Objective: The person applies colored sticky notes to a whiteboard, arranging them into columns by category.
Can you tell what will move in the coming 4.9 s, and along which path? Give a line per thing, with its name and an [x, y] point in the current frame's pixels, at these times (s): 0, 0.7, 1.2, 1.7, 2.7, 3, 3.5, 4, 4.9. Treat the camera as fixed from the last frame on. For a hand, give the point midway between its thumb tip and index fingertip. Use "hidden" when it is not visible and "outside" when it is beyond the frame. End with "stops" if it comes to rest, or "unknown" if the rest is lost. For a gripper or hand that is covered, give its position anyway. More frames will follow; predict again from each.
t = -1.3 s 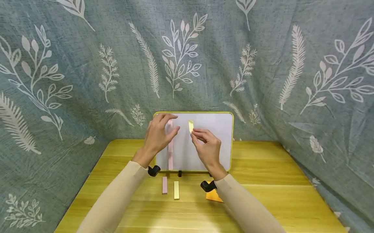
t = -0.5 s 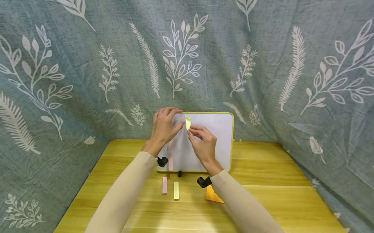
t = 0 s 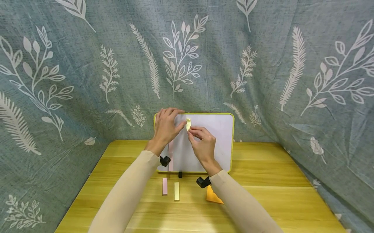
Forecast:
left hand: [190, 117] [192, 116] [193, 116] [193, 115] [190, 114] [188, 118] [187, 130] [188, 147] [184, 174]
right hand: [193, 131] [193, 131] [193, 131] [192, 131] [193, 133] [193, 134] [195, 138] [196, 146] [194, 161]

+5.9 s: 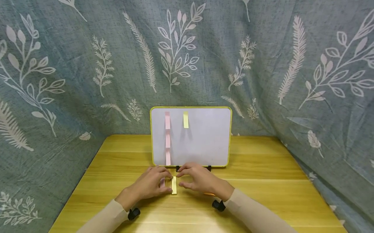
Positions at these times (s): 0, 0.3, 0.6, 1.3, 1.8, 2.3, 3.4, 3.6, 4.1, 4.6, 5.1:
yellow sticky note strip: hidden hidden hidden hidden [174, 186] [174, 183] [174, 182] [174, 182] [175, 179] [176, 176] [177, 173]
right hand: [183, 178] [181, 182] [180, 184] [179, 187] [179, 185] [180, 184] [179, 181] [179, 180] [181, 175] [183, 171] [183, 167]

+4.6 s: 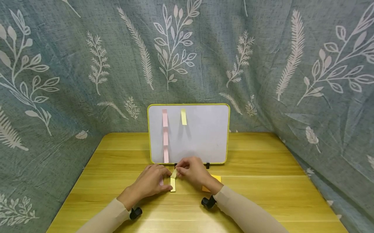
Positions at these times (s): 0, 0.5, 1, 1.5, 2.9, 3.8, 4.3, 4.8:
yellow sticky note strip: [174, 173] [175, 171] [175, 169] [177, 167] [180, 149] [185, 136] stops
left hand: [176, 179] [176, 179] [176, 178] [177, 178] [177, 178] [178, 160] [176, 137] [180, 124]
right hand: [181, 168] [182, 165] [183, 163] [185, 160] [190, 150] [192, 140] stops

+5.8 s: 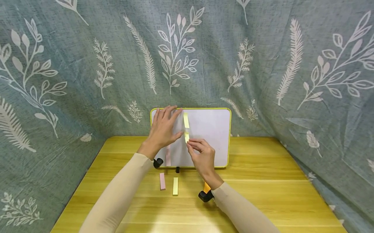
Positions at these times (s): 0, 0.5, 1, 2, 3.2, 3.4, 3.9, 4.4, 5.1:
left hand: [187, 120] [188, 120] [188, 120] [190, 121] [189, 118] [187, 119] [183, 124] [183, 138] [181, 161]
right hand: [191, 142] [191, 142] [191, 142] [190, 143] [190, 145] [190, 146] [192, 150] [191, 156] [186, 167]

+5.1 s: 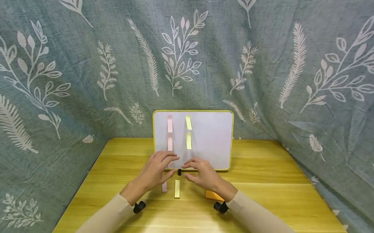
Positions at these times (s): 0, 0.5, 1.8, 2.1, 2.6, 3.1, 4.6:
left hand: [183, 163] [180, 175] [178, 189] [179, 189] [179, 189] [182, 184] [183, 185]
right hand: [188, 170] [184, 177] [182, 188] [182, 189] [182, 185] [183, 186] [184, 179]

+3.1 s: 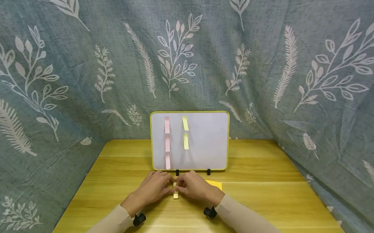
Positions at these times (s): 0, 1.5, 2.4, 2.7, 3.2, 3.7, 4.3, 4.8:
yellow sticky note strip: [175, 186] [177, 184] [178, 180] [178, 179] [179, 178] [180, 176] [183, 171] [185, 164]
right hand: [181, 186] [182, 179] [183, 173] [184, 172] [185, 169] [187, 168] [189, 164] [193, 161]

